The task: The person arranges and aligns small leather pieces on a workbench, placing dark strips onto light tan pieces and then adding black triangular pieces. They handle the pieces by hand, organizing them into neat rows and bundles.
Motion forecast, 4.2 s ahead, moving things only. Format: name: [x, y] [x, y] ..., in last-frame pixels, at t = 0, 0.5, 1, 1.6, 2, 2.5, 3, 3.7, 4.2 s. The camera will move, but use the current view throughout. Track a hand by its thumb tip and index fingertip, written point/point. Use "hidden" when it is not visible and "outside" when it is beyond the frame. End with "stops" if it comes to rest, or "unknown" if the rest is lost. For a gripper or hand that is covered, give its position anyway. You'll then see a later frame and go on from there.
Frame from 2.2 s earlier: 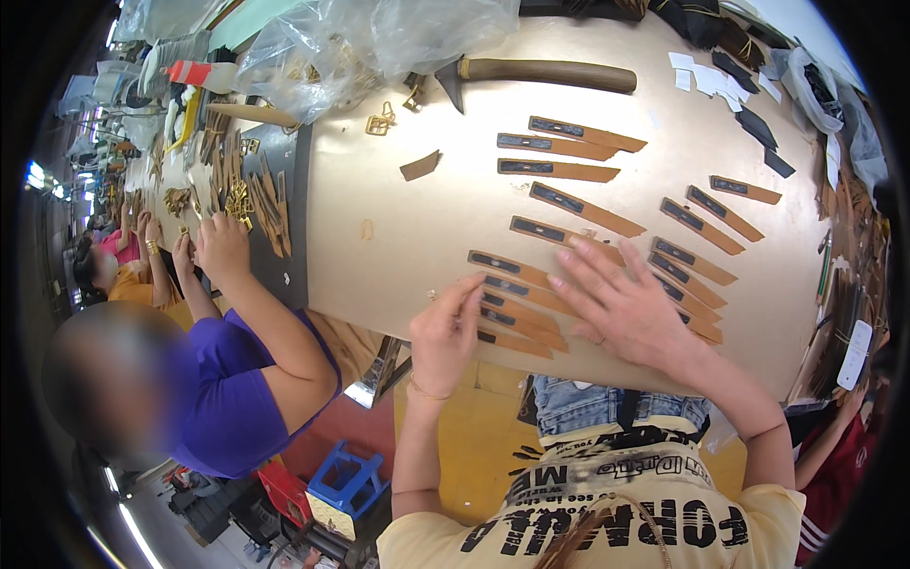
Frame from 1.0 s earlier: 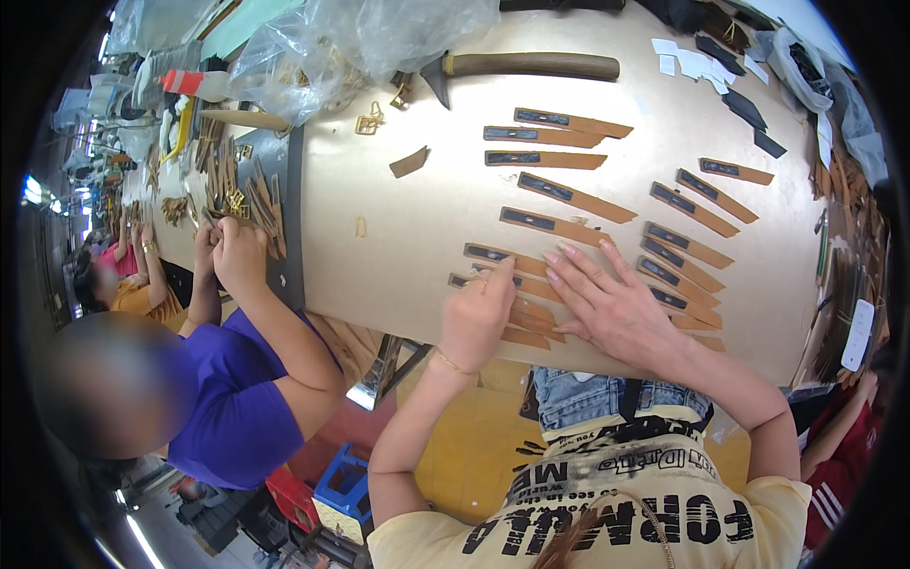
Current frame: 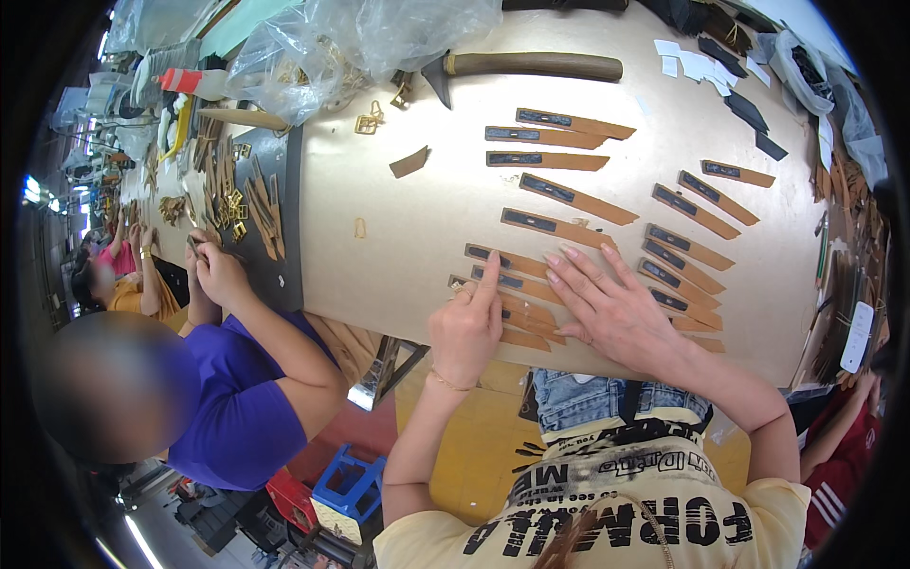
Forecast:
left hand: [488, 292]/[495, 249] [493, 304]/[512, 254] [503, 282]/[511, 260] [504, 277]/[507, 259] [504, 277]/[508, 254] [496, 287]/[509, 254] [501, 277]/[508, 258] [501, 271]/[507, 257] [502, 300]/[513, 277]
right hand: [562, 333]/[552, 274] [561, 332]/[553, 274] [560, 332]/[552, 275] [557, 333]/[552, 276] [543, 318]/[534, 262] [552, 316]/[532, 265] [542, 317]/[532, 266] [540, 311]/[524, 264] [562, 325]/[544, 284]

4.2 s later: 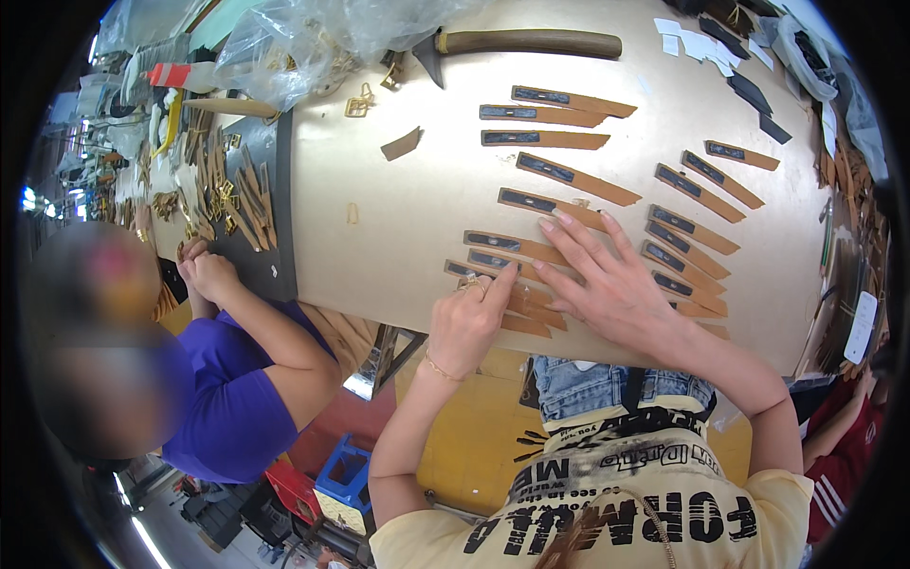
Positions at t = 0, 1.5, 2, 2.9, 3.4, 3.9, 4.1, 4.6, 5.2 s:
left hand: [500, 285]/[511, 261] [394, 248]/[402, 253] [466, 286]/[460, 291] [483, 290]/[487, 273] [327, 290]/[340, 309] [471, 322]/[472, 306] [478, 331]/[493, 299] [487, 322]/[493, 299] [408, 293]/[416, 285]
right hand: [562, 310]/[543, 268] [550, 319]/[536, 267] [546, 308]/[528, 286] [548, 318]/[517, 286] [547, 316]/[521, 289] [561, 344]/[553, 330] [558, 354]/[553, 343] [561, 353]/[557, 343] [539, 347]/[537, 335]

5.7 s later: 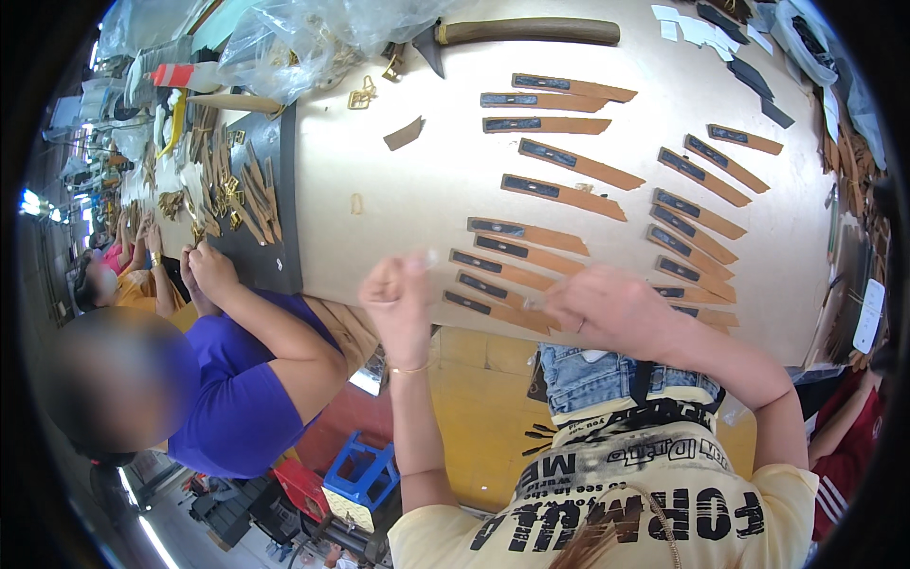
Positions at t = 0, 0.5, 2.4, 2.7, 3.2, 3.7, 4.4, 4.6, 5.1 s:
left hand: [413, 254]/[404, 286] [511, 264]/[519, 234] [508, 254]/[512, 228] [484, 235]/[483, 223] [372, 216]/[375, 212] [439, 149]/[444, 144] [450, 171]/[456, 170] [675, 217]/[672, 220] [775, 369]/[768, 358]
right hand: [563, 315]/[554, 305] [591, 266]/[555, 239] [564, 270]/[536, 237] [563, 269]/[539, 238] [582, 267]/[562, 240] [634, 198]/[642, 195] [505, 57]/[510, 52] [773, 154]/[775, 156] [759, 339]/[755, 337]

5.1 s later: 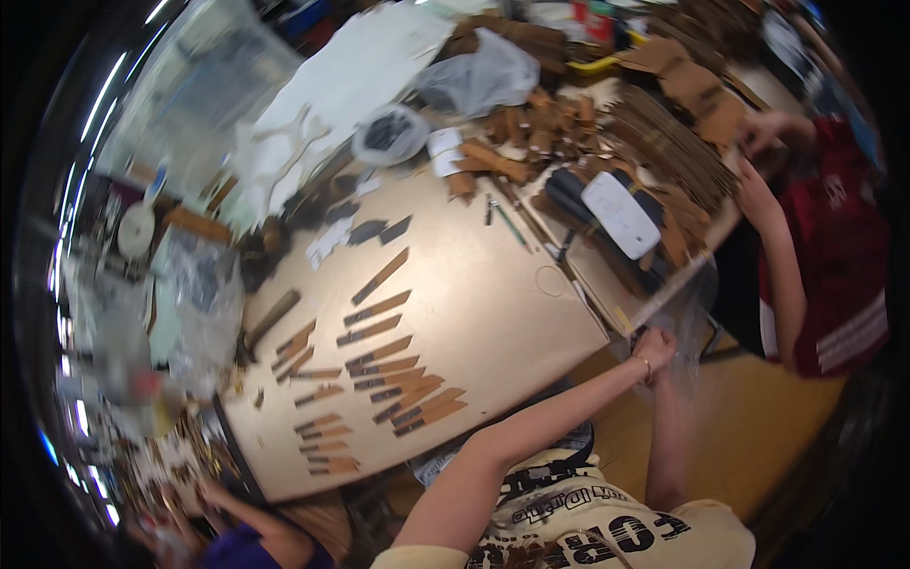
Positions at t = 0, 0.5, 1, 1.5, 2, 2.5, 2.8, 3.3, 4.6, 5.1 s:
left hand: [675, 335]/[665, 333] [659, 358]/[647, 350] [646, 361]/[634, 350] [652, 363]/[648, 317] [632, 433]/[644, 402] [456, 434]/[434, 405] [457, 435]/[426, 405] [389, 427]/[383, 420] [387, 431]/[385, 418] [386, 450]/[387, 451]
right hand: [645, 331]/[643, 332] [673, 273]/[684, 263] [638, 361]/[648, 332] [667, 351]/[675, 332] [686, 347]/[697, 332] [440, 399]/[427, 369] [442, 390]/[422, 365] [432, 420]/[418, 397] [437, 423]/[422, 400] [427, 402]/[412, 385]

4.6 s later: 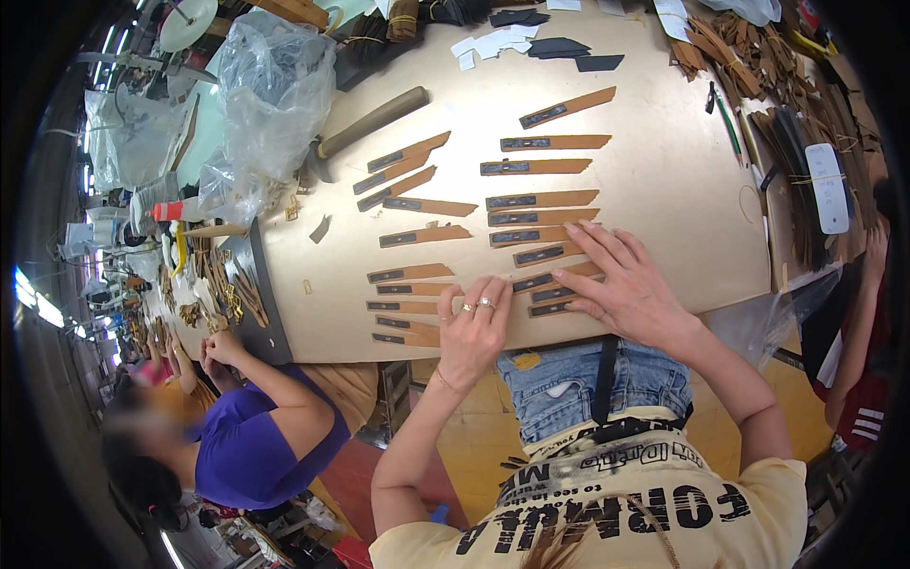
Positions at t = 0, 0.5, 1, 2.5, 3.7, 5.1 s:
black angled leather piece: hidden hidden hidden [680, 222] [718, 266] [718, 266]
black angled leather piece: hidden hidden hidden hidden [679, 233] [706, 235]
small pile of black leather pieces: [557, 48] [557, 48] [552, 54] [649, 225] [668, 231] [699, 213]
black leather piece with brown back: [599, 63] [599, 63] [584, 75] [613, 68] [613, 68] [671, 120]
left hand: [499, 302]/[505, 285] [502, 329]/[505, 331] [633, 331]/[646, 309] [646, 235]/[643, 213] [657, 216]/[663, 213] [536, 248]/[535, 229]
right hand: [574, 309]/[565, 276] [585, 282]/[573, 254] [562, 59]/[576, 40] [693, 240]/[701, 217] [712, 237]/[715, 223] [681, 123]/[664, 114]

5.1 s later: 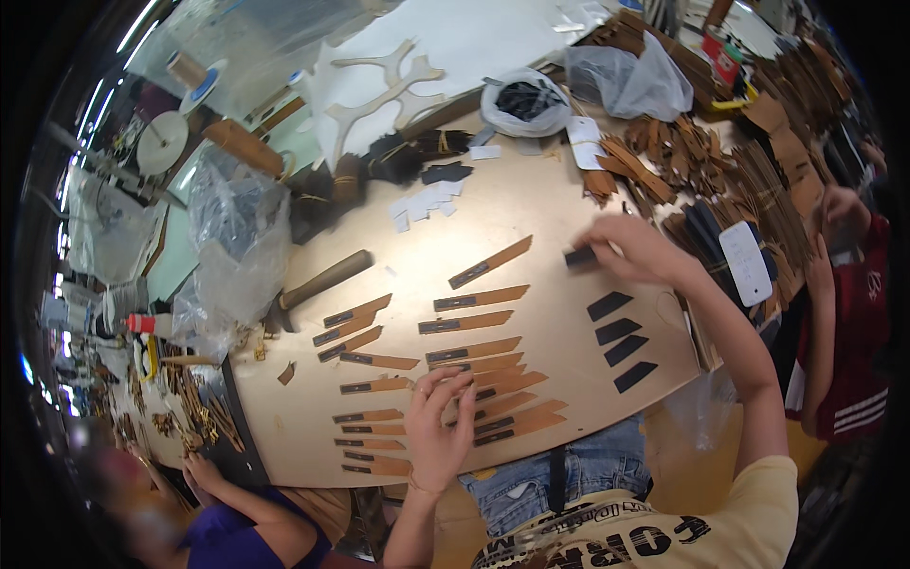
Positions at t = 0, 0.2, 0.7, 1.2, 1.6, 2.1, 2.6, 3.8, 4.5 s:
black leather piece with brown back: [583, 256] [591, 290] [594, 283] stops
stack of black leather pieces: [446, 172] [446, 172] [440, 172] [499, 258] [567, 368] [578, 365] [511, 319] [536, 292] [539, 296]
black angled leather piece: hidden hidden hidden hidden hidden [596, 334] [571, 263] hidden hidden
black angled leather piece: hidden hidden hidden hidden hidden hidden hidden [554, 266] [571, 296]
left hand: [472, 391]/[468, 376] [489, 362]/[483, 341] [473, 400]/[465, 380] [450, 379]/[464, 353] [548, 358]/[557, 329] [557, 345]/[565, 317] [487, 326]/[489, 300] [520, 297]/[524, 275] [528, 294]/[534, 298]
right hand: [595, 251]/[579, 245] [602, 286]/[588, 274] [469, 179]/[443, 164] [486, 200]/[459, 190] [595, 381]/[579, 348] [595, 359]/[595, 338] [583, 253]/[579, 246] [569, 254]/[566, 250] [572, 278]/[565, 272]

